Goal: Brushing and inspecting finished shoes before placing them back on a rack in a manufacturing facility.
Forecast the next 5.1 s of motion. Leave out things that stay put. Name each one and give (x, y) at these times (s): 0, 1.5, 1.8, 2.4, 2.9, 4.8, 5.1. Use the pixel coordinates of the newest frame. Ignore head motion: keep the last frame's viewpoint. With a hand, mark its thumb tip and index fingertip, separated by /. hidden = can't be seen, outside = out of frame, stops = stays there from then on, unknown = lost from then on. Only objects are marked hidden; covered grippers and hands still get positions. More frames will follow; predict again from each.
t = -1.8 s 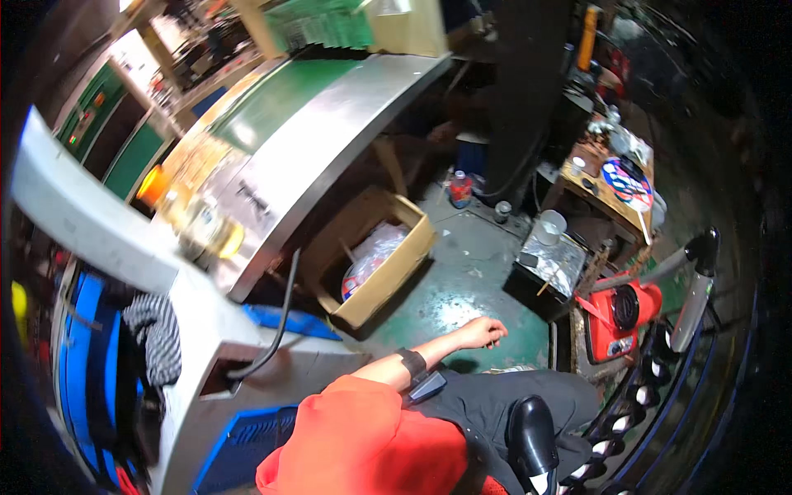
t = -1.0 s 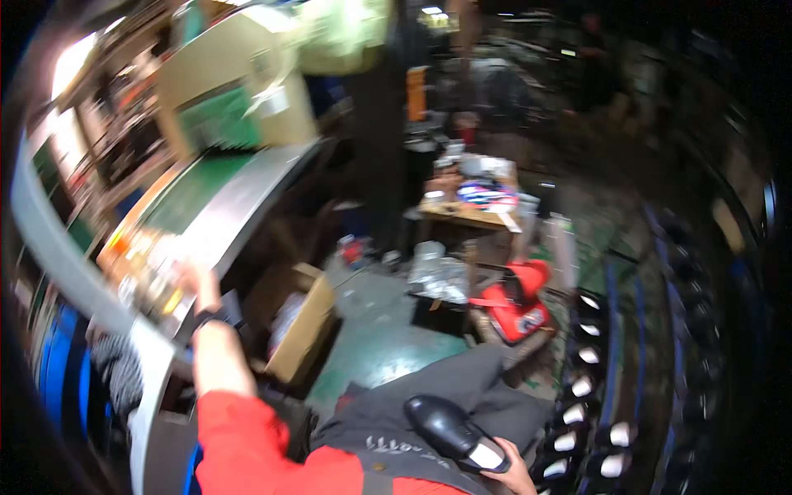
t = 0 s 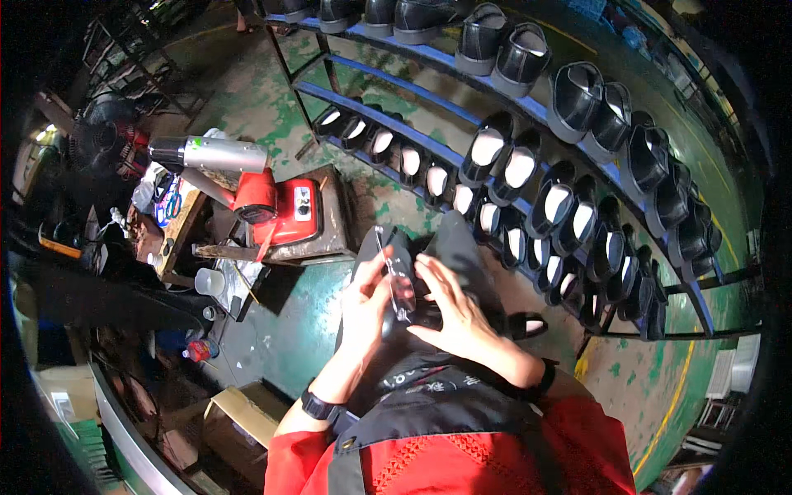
black leather slip-on shoe: (427, 319) (427, 319) (427, 319) (427, 319) (427, 319) (411, 320) (377, 281)
eyeglasses with black arms: (395, 277) (409, 298) (407, 304) (395, 393) (385, 404) hidden hidden
left hand: (393, 280)/(389, 255) (378, 312)/(378, 315) (377, 304)/(374, 303) (280, 435)/(285, 402) (217, 459)/(228, 414) (288, 310)/(297, 292) (314, 289)/(330, 279)
right hand: (414, 329)/(417, 268) (449, 283)/(427, 294) (454, 291)/(441, 298) (518, 415)/(494, 427) (513, 414)/(545, 432) (482, 337)/(474, 304) (455, 280)/(453, 262)

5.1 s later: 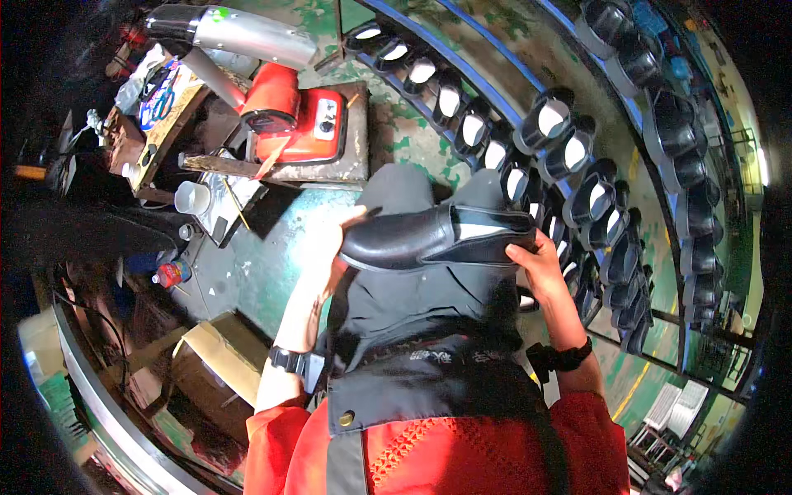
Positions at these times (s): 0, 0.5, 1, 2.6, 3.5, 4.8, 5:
black leather slip-on shoe: (438, 239) (387, 127) (367, 75) (376, 95) (391, 132) (400, 184) (395, 186)
small dark polishing block: hidden hidden hidden hidden hidden (219, 227) (290, 214)
left hand: (339, 226)/(355, 214) (310, 141)/(329, 133) (297, 103)/(322, 98) (319, 128)/(340, 118) (323, 128)/(332, 121) (224, 225)/(217, 225) (296, 219)/(289, 216)
right hand: (505, 251)/(504, 230) (462, 133)/(457, 123) (439, 71)/(436, 63) (440, 108)/(422, 59) (484, 175)/(472, 132) (449, 203)/(443, 205) (425, 194)/(414, 199)

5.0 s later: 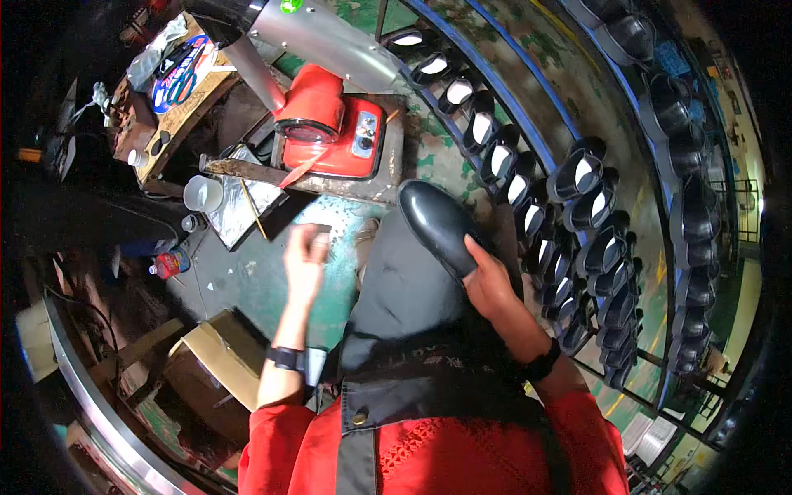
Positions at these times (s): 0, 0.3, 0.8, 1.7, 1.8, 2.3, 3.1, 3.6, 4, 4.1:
small dark polishing block: (318, 233) (433, 239) (438, 257) (444, 224) (439, 237) (439, 241) (440, 253) (453, 233) (306, 227) (296, 220)
left hand: (325, 239)/(317, 234) (441, 243)/(433, 234) (445, 263)/(438, 257) (448, 236)/(441, 230) (444, 247)/(439, 241) (445, 245)/(439, 241) (445, 262)/(439, 256) (456, 243)/(450, 234) (312, 222)/(308, 221) (298, 217)/(296, 217)
right hand: (468, 239)/(452, 239) (473, 235)/(450, 231) (481, 231)/(457, 223) (483, 230)/(456, 223) (484, 230)/(458, 223) (486, 228)/(458, 221) (491, 222)/(460, 217) (490, 227)/(457, 222) (494, 231)/(468, 226) (495, 233)/(472, 226)

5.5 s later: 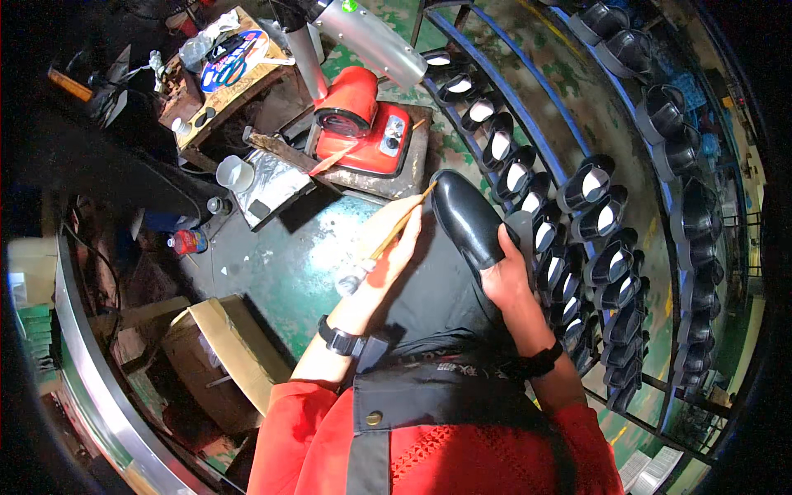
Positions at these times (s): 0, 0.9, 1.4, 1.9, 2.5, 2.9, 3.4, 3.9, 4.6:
black leather slip-on shoe: (470, 223) (486, 245) (486, 271) (491, 275) (496, 289) (490, 285) (483, 285) (489, 290) (490, 288)
wooden brush with a wrapped end: (389, 238) (367, 306) (478, 324) (370, 276) (429, 264) (509, 294) (499, 320) (500, 328) (492, 308)
left hand: (412, 216)/(414, 204) (413, 303)/(417, 300) (495, 306)/(503, 299) (405, 257)/(407, 254) (471, 266)/(465, 266) (450, 307)/(486, 291) (440, 329)/(479, 315) (437, 337)/(477, 320) (433, 328)/(469, 308)
right hand: (504, 226)/(477, 220) (488, 271)/(489, 251) (463, 304)/(475, 281) (468, 295)/(480, 270) (466, 301)/(485, 279) (464, 305)/(472, 304) (456, 323)/(466, 302) (463, 312)/(475, 293) (467, 310)/(479, 298)

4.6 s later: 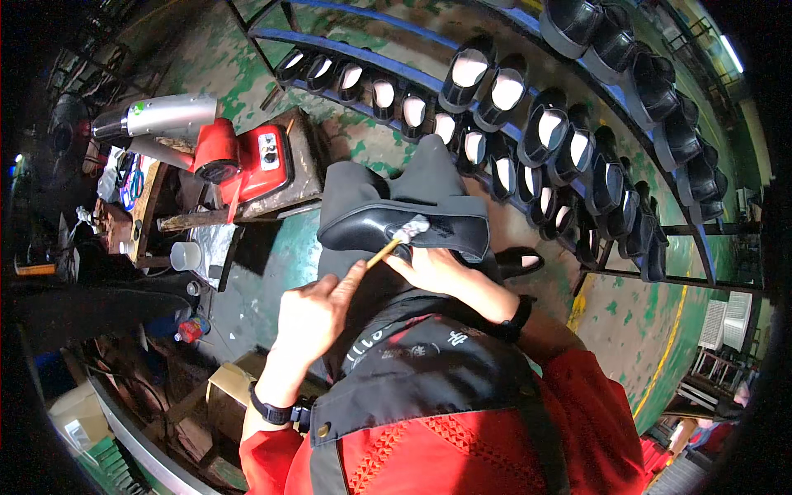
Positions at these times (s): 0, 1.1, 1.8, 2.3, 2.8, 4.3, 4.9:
wooden brush with a wrapped end: (384, 252) (363, 236) (334, 175) (324, 170) (318, 189) (548, 131) (550, 135)
left hand: (344, 299)/(365, 264) (335, 277)/(339, 255) (342, 205)/(340, 192) (339, 208)/(340, 194) (334, 223)/(335, 206) (537, 158)/(538, 169) (541, 159)/(541, 173)
right hand: (389, 264)/(403, 246) (388, 263)/(399, 230) (411, 232)/(407, 216) (499, 231)/(512, 202) (517, 247)/(512, 214) unknown

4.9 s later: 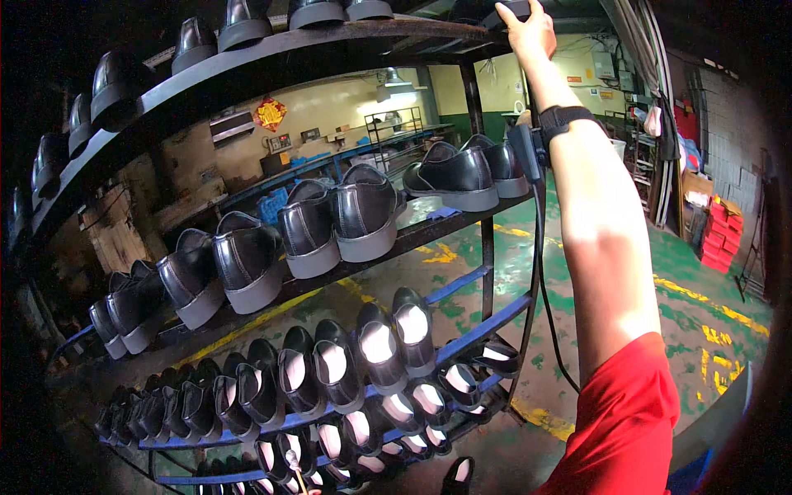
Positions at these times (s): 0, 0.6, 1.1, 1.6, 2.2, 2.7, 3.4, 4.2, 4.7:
black leather slip-on shoe: (458, 476) (458, 476) (458, 476) outside outside outside outside outside outside
wooden brush with a wrapped end: (299, 478) (300, 494) outside outside outside outside outside outside hidden
left hand: (307, 494)/outside outside outside outside outside outside outside outside unknown
right hand: (501, 9)/outside (515, 14)/(544, 8) (473, 487)/(473, 480) outside/(444, 494) outside outside outside outside outside

